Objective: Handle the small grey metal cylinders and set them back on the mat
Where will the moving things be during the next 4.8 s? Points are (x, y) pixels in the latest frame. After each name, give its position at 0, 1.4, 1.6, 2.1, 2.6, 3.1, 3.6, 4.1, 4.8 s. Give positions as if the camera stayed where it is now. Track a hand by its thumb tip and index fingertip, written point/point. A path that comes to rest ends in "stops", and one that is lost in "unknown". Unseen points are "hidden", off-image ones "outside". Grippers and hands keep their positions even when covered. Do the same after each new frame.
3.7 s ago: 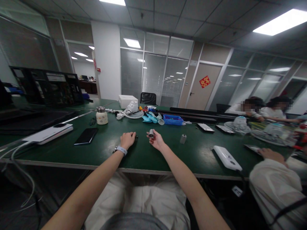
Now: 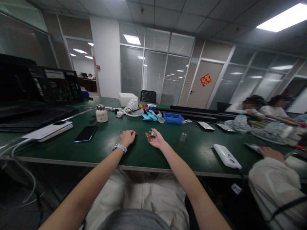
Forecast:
right hand: (152, 129)/(150, 131) (149, 135)/(147, 135) (147, 136)/(146, 136) (147, 136)/(149, 138) stops

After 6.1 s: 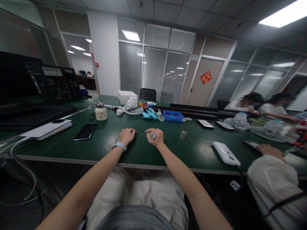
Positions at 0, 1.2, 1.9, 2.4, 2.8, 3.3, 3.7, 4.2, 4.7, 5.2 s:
small grey metal cylinder: (152, 135) (152, 135) (157, 132) (154, 132) stops
right hand: (148, 134)/(146, 133) (147, 133)/(149, 136) (151, 130)/(153, 135) (148, 131)/(151, 135) (144, 133)/(147, 131) (146, 129)/(147, 131) (148, 128)/(148, 130) (150, 127)/(149, 130) (152, 126)/(146, 129) (153, 126)/(147, 130)

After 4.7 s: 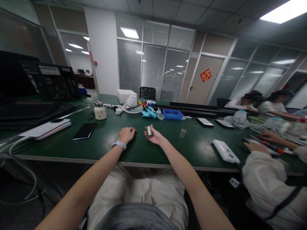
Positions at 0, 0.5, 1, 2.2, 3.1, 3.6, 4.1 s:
small grey metal cylinder: (150, 131) (151, 132) (152, 131) (156, 128) stops
right hand: (151, 125)/(146, 128) (153, 125)/(146, 129) (152, 125)/(148, 129) (157, 122)/(150, 125) (158, 122)/(153, 125) stops

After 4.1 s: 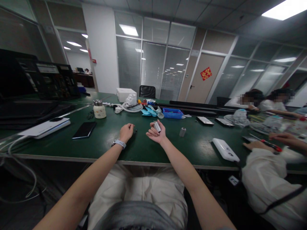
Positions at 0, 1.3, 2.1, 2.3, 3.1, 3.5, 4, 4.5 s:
small grey metal cylinder: (157, 127) (156, 127) (150, 129) (149, 129) (147, 130) (146, 130) (148, 130) (149, 130)
left hand: (133, 125)/(134, 127) (132, 123)/(127, 128) (130, 124)/(125, 129) (130, 124)/(125, 129) (129, 123)/(125, 129) (129, 123)/(125, 129) (129, 123)/(125, 128) (139, 132)/(136, 127)
right hand: (157, 120)/(153, 125) (156, 121)/(152, 125) (152, 125)/(148, 126) (148, 125)/(149, 126) (143, 134)/(146, 129) (142, 134)/(146, 129) (144, 132)/(148, 129) (145, 132)/(150, 130)

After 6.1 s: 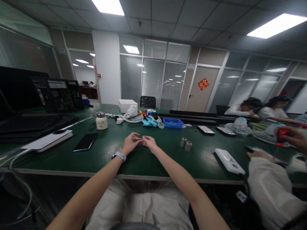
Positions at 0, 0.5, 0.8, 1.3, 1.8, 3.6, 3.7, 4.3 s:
tiny dark screw: (141, 139) (145, 137) (185, 135) (187, 139) (186, 139) hidden hidden hidden
right hand: (142, 137)/(143, 137) (146, 138)/(147, 135) (187, 138)/(184, 135) (190, 141)/(187, 138) (190, 141)/(186, 138) (187, 135)/(186, 129) (189, 133)/(188, 127) (188, 135)/(187, 131)

